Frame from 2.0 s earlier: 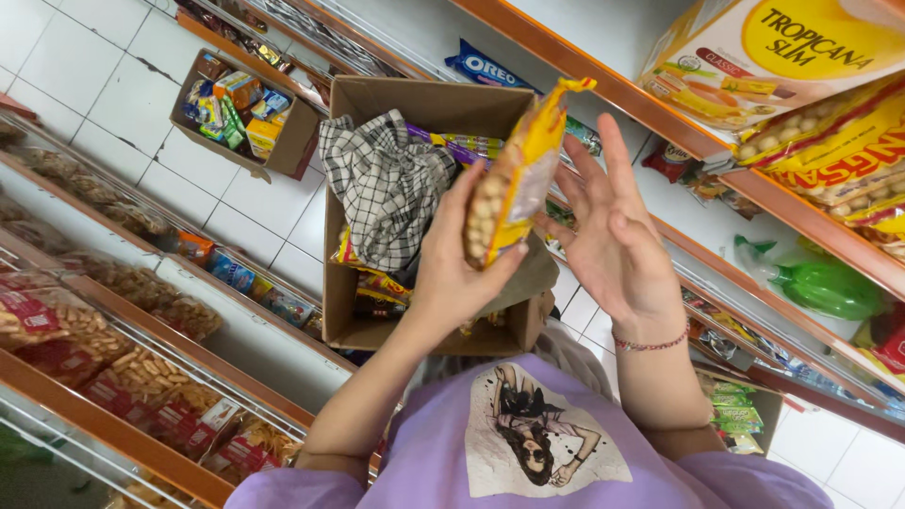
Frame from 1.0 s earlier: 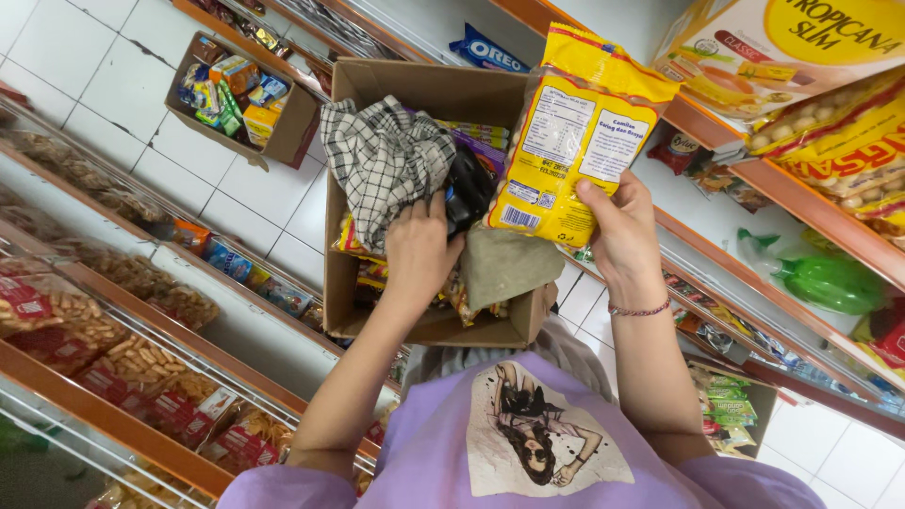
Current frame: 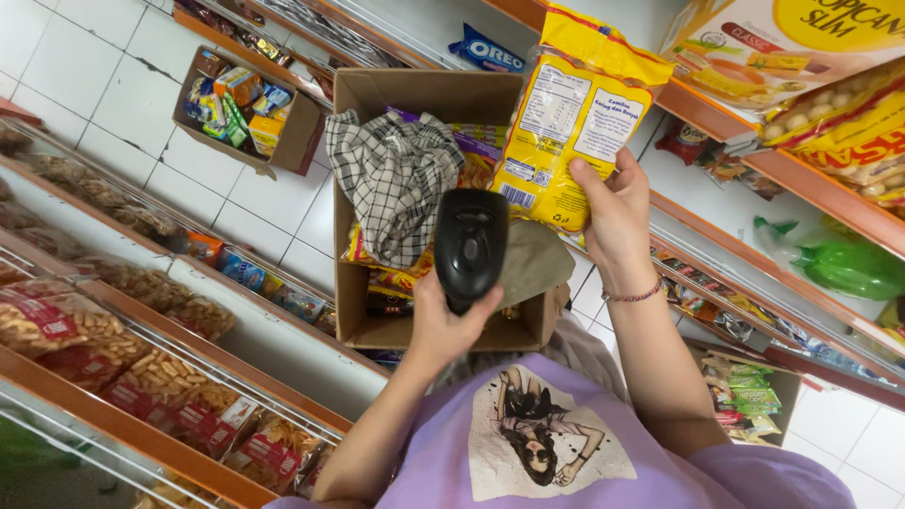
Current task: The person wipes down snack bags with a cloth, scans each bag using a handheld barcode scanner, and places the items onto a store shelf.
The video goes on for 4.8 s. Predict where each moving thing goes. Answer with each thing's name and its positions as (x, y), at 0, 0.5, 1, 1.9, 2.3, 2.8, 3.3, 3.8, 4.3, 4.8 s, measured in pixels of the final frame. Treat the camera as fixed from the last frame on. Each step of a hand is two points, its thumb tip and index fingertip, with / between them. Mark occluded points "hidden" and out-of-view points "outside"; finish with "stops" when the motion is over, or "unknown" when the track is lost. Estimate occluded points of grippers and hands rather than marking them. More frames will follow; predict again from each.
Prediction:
yellow peanut snack bag: (577, 124) (606, 163) (750, 264) outside outside outside outside outside outside outside
yellow peanut snack bag: (365, 252) (365, 252) (365, 252) (365, 252) (365, 252) (365, 252) (365, 252) (365, 252) (365, 252) (412, 229)
black handheld barcode scanner: (470, 247) (462, 210) (511, 224) stops
left hand: (498, 289)/(482, 265) (480, 241)/(450, 206) (718, 316)/(691, 239) outside outside outside outside outside (820, 301)/(837, 283) (448, 263)/(420, 256)
right hand: (574, 162)/(583, 132) (573, 212)/(630, 168) (788, 352)/(794, 309) outside outside outside outside outside outside (613, 243)/(615, 232)

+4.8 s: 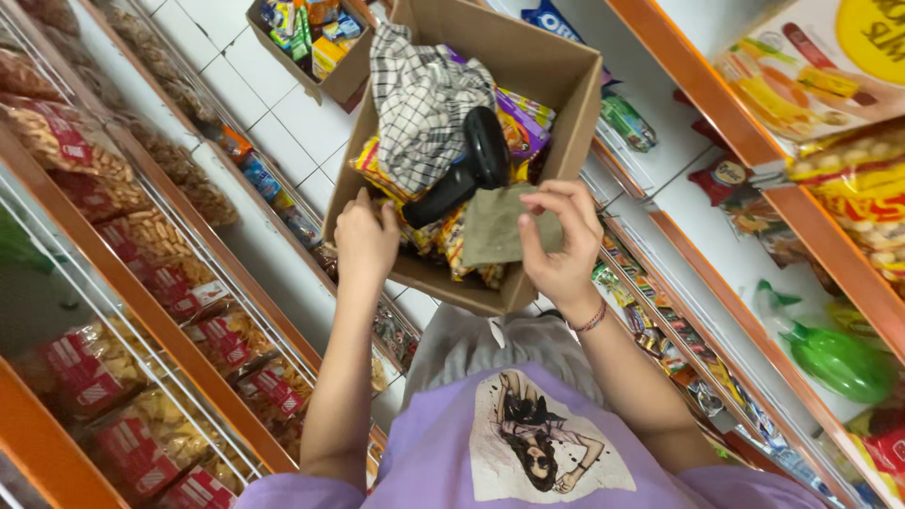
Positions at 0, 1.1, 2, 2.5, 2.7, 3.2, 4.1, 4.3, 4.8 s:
yellow peanut snack bag: (379, 173) (348, 169) (609, 212) (824, 375) outside outside outside outside outside
left hand: (387, 201)/(365, 187) (313, 172)/(297, 171) (608, 245)/(590, 180) (875, 387)/(840, 319) outside outside outside outside outside
right hand: (527, 213)/(529, 200) (422, 203)/(426, 123) (569, 270)/(618, 202) (730, 407)/(824, 367) (797, 442)/outside outside outside outside outside

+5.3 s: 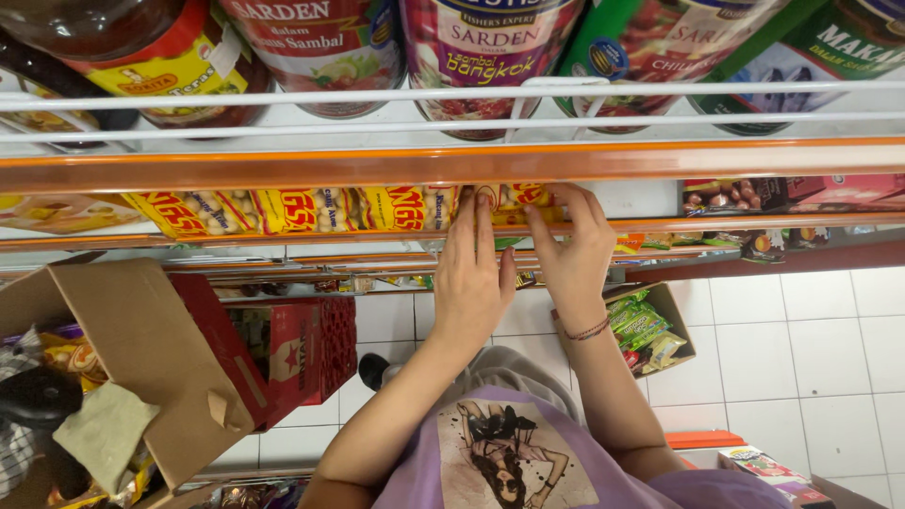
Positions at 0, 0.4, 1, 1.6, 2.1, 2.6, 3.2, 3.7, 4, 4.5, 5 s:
yellow peanut snack bag: (515, 201) (510, 209) (453, 237) hidden hidden hidden hidden hidden hidden hidden hidden
yellow peanut snack bag: hidden hidden (81, 346) (81, 346) (105, 324) (84, 357) outside (37, 389) (122, 368) (139, 365) (104, 389)
black handheld barcode scanner: (38, 410) (38, 410) (38, 410) (38, 410) outside outside outside outside stops
olive green cloth: (106, 431) (106, 431) (106, 431) (106, 431) (106, 431) (106, 431) (106, 431) (106, 431) (106, 431) (8, 428) outside
left hand: (508, 251)/(480, 195) (507, 270)/(487, 221) (259, 385)/(227, 363) (59, 442)/outside outside outside outside (27, 452)/(24, 396) (76, 467)/(2, 411) outside outside
right hand: (532, 208)/(551, 190) (533, 211)/(550, 189) (300, 312)/(300, 290) (16, 406)/outside (90, 321)/(101, 297) (38, 324)/(77, 327) outside outside (106, 323)/(105, 303) (133, 335)/(121, 311) (78, 399)/(70, 368)

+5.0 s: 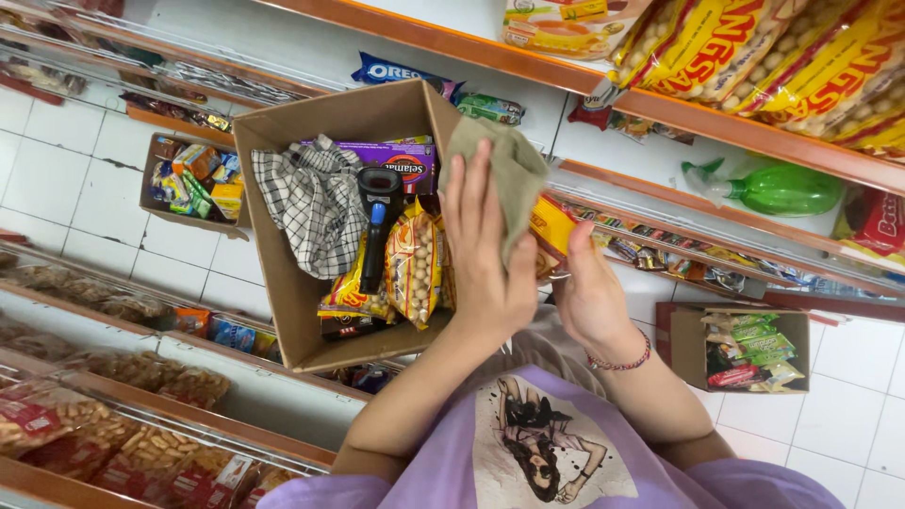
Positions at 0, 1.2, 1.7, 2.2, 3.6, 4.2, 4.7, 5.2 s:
yellow peanut snack bag: (549, 226) (545, 196) (563, 191) (540, 181) (530, 189) (451, 229) (460, 229) hidden
olive green cloth: (498, 177) (485, 251) (520, 273) (536, 219) (380, 275) (275, 297) (275, 297) hidden
black and white checkered cloth: (311, 202) (311, 202) (311, 202) (311, 202) (311, 202) (320, 186) (379, 187) (410, 216)
left hand: (534, 233)/(508, 167) (506, 266)/(490, 214) (525, 308)/(554, 287) (542, 298)/(533, 219) (411, 256)/(395, 221) (362, 241)/(320, 186) (358, 277)/(328, 209) (447, 295)/(429, 255)
right hand: (587, 223)/(534, 197) (668, 148)/(618, 114) (615, 166)/(588, 139) (577, 194)/(522, 175) (639, 155)/(563, 109) (490, 182)/(465, 166) (473, 171)/(451, 156) (490, 189)/(450, 175)

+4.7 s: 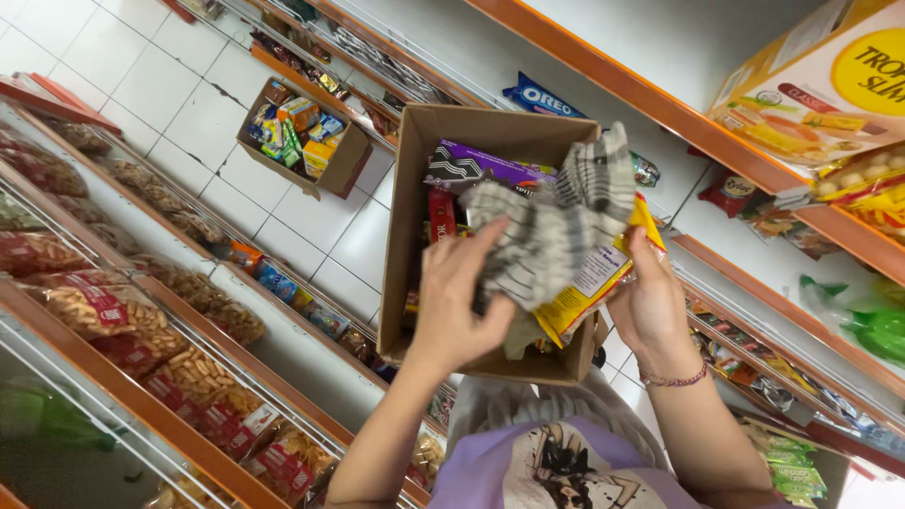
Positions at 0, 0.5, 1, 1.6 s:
yellow peanut snack bag: (594, 276) hidden hidden (635, 254)
black and white checkered cloth: (554, 219) (572, 255) (573, 235) (489, 233)
left hand: (504, 296)/(501, 224) (580, 341)/(583, 299) (607, 333)/(605, 284) (507, 305)/(473, 249)
right hand: (640, 230)/(613, 205) (654, 252)/(612, 224) (630, 265)/(599, 240) (744, 257)/(707, 189)

